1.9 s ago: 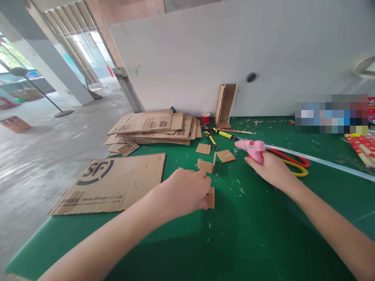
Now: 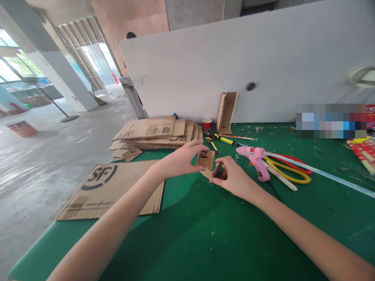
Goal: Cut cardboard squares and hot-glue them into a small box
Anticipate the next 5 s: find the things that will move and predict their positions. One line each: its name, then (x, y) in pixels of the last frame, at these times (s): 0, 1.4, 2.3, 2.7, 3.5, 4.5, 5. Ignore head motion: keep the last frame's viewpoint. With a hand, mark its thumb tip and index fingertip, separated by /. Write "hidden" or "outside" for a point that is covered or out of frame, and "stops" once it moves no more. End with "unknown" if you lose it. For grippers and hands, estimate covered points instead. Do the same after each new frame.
cardboard square with printed letter: (206, 159) (210, 165) stops
left hand: (205, 168)/(211, 153) (208, 169)/(219, 166) (202, 178)/(203, 156) (204, 169)/(206, 159) (204, 165)/(209, 160) (207, 161)/(211, 156) (208, 161)/(212, 159)
right hand: (211, 179)/(214, 169) (211, 182)/(211, 166) (213, 179)/(214, 160) (213, 180)/(214, 160) (213, 180)/(213, 164) stops

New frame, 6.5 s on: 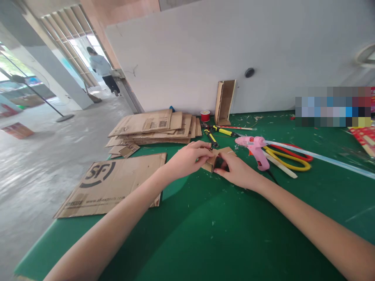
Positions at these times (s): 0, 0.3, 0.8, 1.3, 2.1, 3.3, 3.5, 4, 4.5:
left hand: (206, 157)/(214, 158) (205, 161)/(215, 159) (204, 165)/(215, 158) (204, 162)/(211, 159) (204, 163)/(210, 159) (204, 163)/(211, 156) (203, 163)/(210, 154) (212, 165)/(210, 149) (206, 160)/(214, 150)
right hand: (216, 170)/(216, 164) (216, 169)/(215, 162) (217, 169)/(217, 164) (215, 168)/(213, 149) (216, 154)/(214, 154) (224, 151)/(226, 161) (220, 154)/(221, 158) (222, 153)/(221, 153) (217, 160)/(216, 150)

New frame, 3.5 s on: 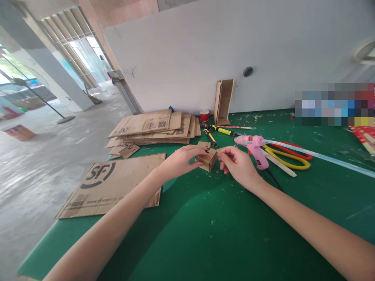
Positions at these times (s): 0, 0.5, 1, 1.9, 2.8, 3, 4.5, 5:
small partly built cardboard box: (209, 162) (207, 158) (209, 160) (210, 156) (204, 154) (203, 151) (203, 145) (207, 150)
left hand: (202, 163)/(208, 154) (210, 165)/(208, 148) (205, 160)/(212, 150) (213, 173)/(209, 137) (206, 164)/(209, 147) (206, 158)/(203, 145) (201, 155)/(197, 136) (204, 161)/(203, 141)
right hand: (218, 153)/(220, 158) (220, 153)/(220, 153) (215, 160)/(214, 150) (219, 153)/(216, 147) (215, 162)/(210, 155) (218, 159)/(215, 159) unknown

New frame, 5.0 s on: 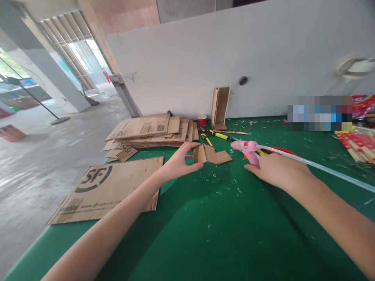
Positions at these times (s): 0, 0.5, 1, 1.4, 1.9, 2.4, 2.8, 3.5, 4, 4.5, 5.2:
pink hot glue gun: (248, 148) (241, 142) (235, 151) (233, 154) (231, 155) (230, 156) (229, 158) (229, 158) (230, 156) (230, 158) (229, 160)
small partly built cardboard box: (204, 155) (198, 152) (197, 154) (198, 154) (197, 154) (197, 155) (195, 156) stops
left hand: (202, 165)/(201, 146) (200, 161)/(195, 143) (198, 160)/(195, 141) (198, 162)/(195, 143) (197, 162)/(194, 143) (196, 163)/(194, 145) (194, 162)/(194, 145) stops
right hand: (247, 167)/(263, 176) (231, 149)/(230, 156) (225, 158)/(224, 162) (224, 162)/(225, 168) (223, 163)/(222, 166) (223, 165)/(218, 163) (223, 166)/(220, 171) (223, 167)/(229, 175) (223, 165)/(221, 167) unknown

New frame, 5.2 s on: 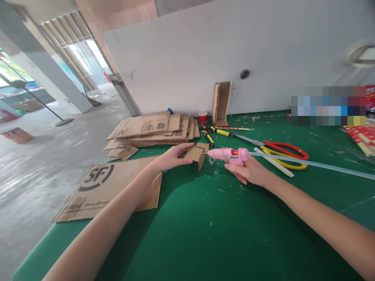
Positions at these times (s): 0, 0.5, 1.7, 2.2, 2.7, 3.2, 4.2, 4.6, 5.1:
pink hot glue gun: (231, 156) (230, 160) (243, 144) (242, 145) (244, 146) (238, 156) (232, 159) stops
small partly built cardboard box: (196, 156) (195, 156) (197, 159) (202, 161) (201, 157) (200, 158) (202, 163) stops
left hand: (193, 162)/(195, 145) (194, 162)/(196, 144) (197, 171)/(202, 148) (200, 173)/(209, 150) (199, 168)/(202, 136) (200, 171)/(199, 130) (201, 175)/(201, 135) stops
right hand: (225, 166)/(218, 166) (225, 170)/(216, 161) (232, 151)/(230, 156) (231, 152)/(229, 157) (234, 154)/(233, 159) (228, 164)/(229, 169) (223, 168)/(231, 176) (224, 168)/(227, 173) (225, 168)/(226, 172)

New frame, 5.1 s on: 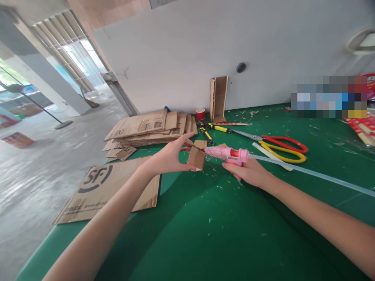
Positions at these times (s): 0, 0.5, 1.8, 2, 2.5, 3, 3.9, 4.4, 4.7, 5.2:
left hand: (196, 170)/(196, 133) (194, 168)/(195, 132) (191, 166)/(194, 144) (190, 164)/(193, 144) (191, 166)/(194, 145) (192, 166)/(194, 148) (191, 164)/(194, 146) (189, 162)/(193, 145) stops
right hand: (222, 164)/(224, 168) (223, 163)/(220, 165) (224, 160)/(226, 163) (224, 160)/(227, 164) (225, 162)/(228, 164) (223, 165)/(227, 169) (223, 165)/(228, 171) (224, 162)/(233, 169) stops

